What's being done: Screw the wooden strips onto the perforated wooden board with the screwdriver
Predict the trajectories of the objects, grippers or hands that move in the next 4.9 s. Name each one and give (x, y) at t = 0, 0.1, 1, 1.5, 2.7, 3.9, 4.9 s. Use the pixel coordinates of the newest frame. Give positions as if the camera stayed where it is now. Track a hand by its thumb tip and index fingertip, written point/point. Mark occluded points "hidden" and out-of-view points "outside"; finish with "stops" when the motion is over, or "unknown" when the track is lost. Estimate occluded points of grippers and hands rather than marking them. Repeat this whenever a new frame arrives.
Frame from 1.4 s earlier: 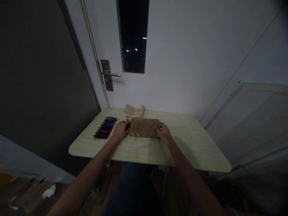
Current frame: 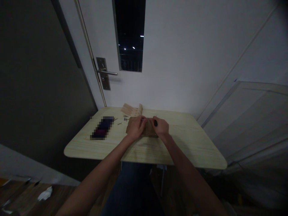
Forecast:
brown perforated wooden board: (143, 127) (139, 123) stops
black-handled screwdriver: (156, 123) (159, 122) (154, 114) (143, 114) (158, 112) (154, 114) (161, 115)
left hand: (145, 120)/(146, 120) (144, 123)/(144, 121) (127, 116)/(125, 111) (124, 113)/(123, 110) (141, 120)/(139, 118) (143, 118)/(144, 115) (149, 124)/(148, 118)
right hand: (150, 119)/(152, 122) (155, 117)/(154, 120) (151, 112)/(148, 106) (138, 113)/(142, 114) (152, 111)/(152, 111) (149, 113)/(149, 113) (155, 115)/(153, 114)

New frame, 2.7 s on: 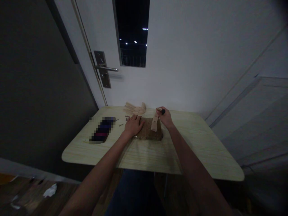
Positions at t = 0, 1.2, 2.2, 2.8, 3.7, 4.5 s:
left hand: (144, 122)/(141, 118) (147, 120)/(148, 115) (153, 126)/(151, 119) (152, 125)/(151, 118) stops
right hand: (156, 111)/(157, 111) (152, 113)/(152, 113) (160, 115)/(157, 114) (156, 119)/(155, 117) (155, 118)/(155, 116) (154, 121)/(154, 117)

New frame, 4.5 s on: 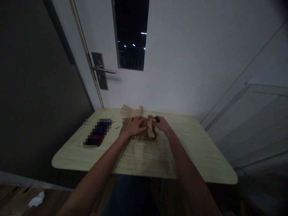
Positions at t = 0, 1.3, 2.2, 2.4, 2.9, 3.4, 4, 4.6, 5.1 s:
left hand: (149, 127)/(148, 121) (120, 122)/(123, 120) (141, 120)/(144, 120) (146, 119)/(149, 118) (151, 118)/(151, 117) (150, 127)/(151, 123) stops
right hand: (151, 124)/(151, 120) (155, 118)/(154, 119) (151, 119)/(152, 115) (153, 117)/(153, 117) (150, 121)/(150, 120) (152, 119)/(151, 118) (150, 122)/(148, 120) stops

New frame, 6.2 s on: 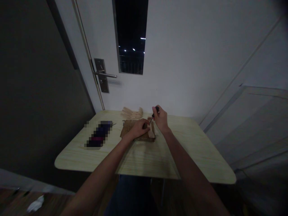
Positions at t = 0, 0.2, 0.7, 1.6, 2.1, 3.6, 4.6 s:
right hand: (153, 107)/(155, 113) (151, 107)/(154, 113) (151, 107)/(154, 113) (151, 107)/(153, 113) (150, 114)/(151, 108) (152, 115)/(155, 106) (151, 116)/(156, 106)

